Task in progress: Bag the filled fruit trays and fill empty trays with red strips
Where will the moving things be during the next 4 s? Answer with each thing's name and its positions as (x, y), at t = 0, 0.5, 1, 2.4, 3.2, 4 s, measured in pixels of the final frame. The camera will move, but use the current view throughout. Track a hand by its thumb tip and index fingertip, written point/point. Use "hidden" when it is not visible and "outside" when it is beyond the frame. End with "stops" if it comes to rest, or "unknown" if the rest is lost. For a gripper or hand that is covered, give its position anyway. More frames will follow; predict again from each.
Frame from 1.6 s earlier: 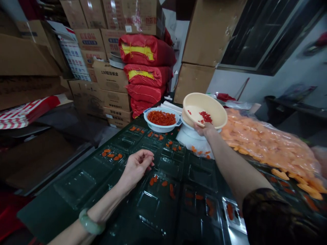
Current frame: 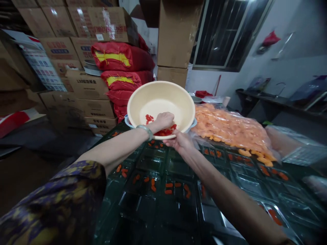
cream plastic basin: (161, 109) (179, 104) (181, 112) stops
handful of red strips: hidden (160, 108) (135, 166) (107, 189) (90, 218) (108, 205)
right hand: (172, 133)/(169, 132) (182, 118)/(179, 116) (121, 160)/(122, 156) (84, 174)/(87, 176) (74, 187)/(71, 191) (121, 149)/(124, 148)

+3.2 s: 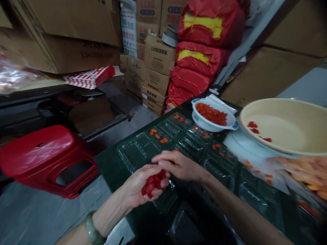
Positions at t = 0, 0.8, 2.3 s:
handful of red strips: (153, 184) (172, 181) (190, 211)
left hand: (163, 166)/(168, 177) (183, 164)/(186, 173) (198, 189)/(202, 189)
right hand: (161, 158)/(154, 158) (197, 139)/(197, 138) (216, 146)/(215, 146)

